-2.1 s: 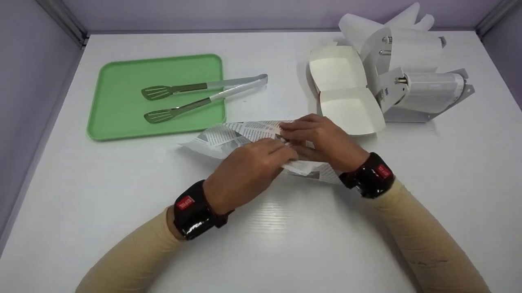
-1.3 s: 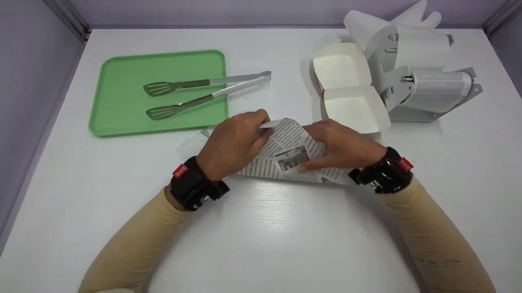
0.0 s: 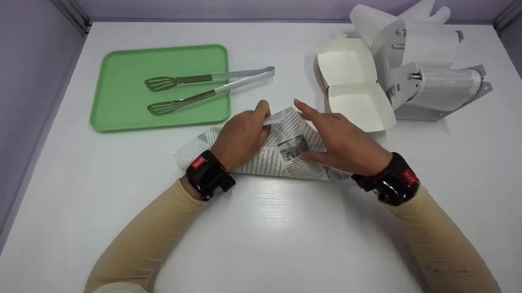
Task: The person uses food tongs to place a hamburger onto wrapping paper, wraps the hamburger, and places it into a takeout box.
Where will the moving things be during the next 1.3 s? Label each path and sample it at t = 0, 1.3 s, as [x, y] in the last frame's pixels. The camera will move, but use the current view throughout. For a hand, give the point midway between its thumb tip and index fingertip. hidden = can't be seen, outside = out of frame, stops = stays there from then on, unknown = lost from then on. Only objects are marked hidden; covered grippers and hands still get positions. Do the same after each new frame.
left hand: [270, 121] [266, 103]
right hand: [299, 132] [286, 163]

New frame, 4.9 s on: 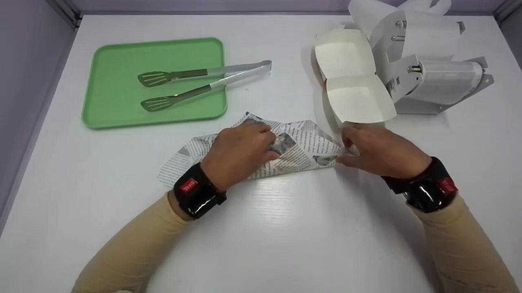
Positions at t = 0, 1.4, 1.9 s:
right hand: [343, 156] [335, 140] [330, 136]

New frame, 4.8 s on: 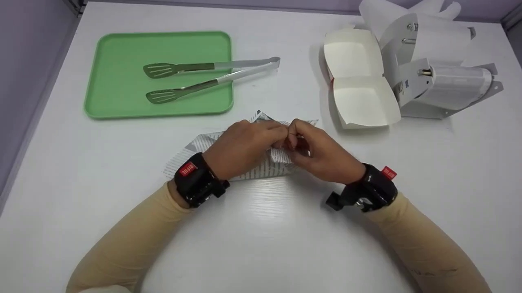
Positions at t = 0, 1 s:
right hand: [292, 150] [274, 148]

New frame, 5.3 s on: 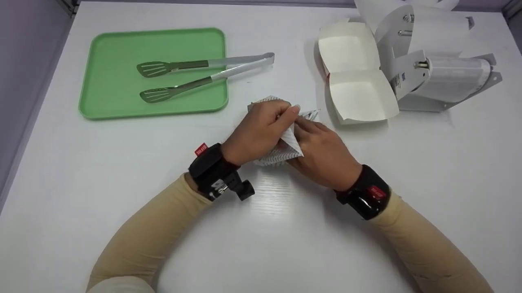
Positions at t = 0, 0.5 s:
right hand: [283, 140] [293, 145]

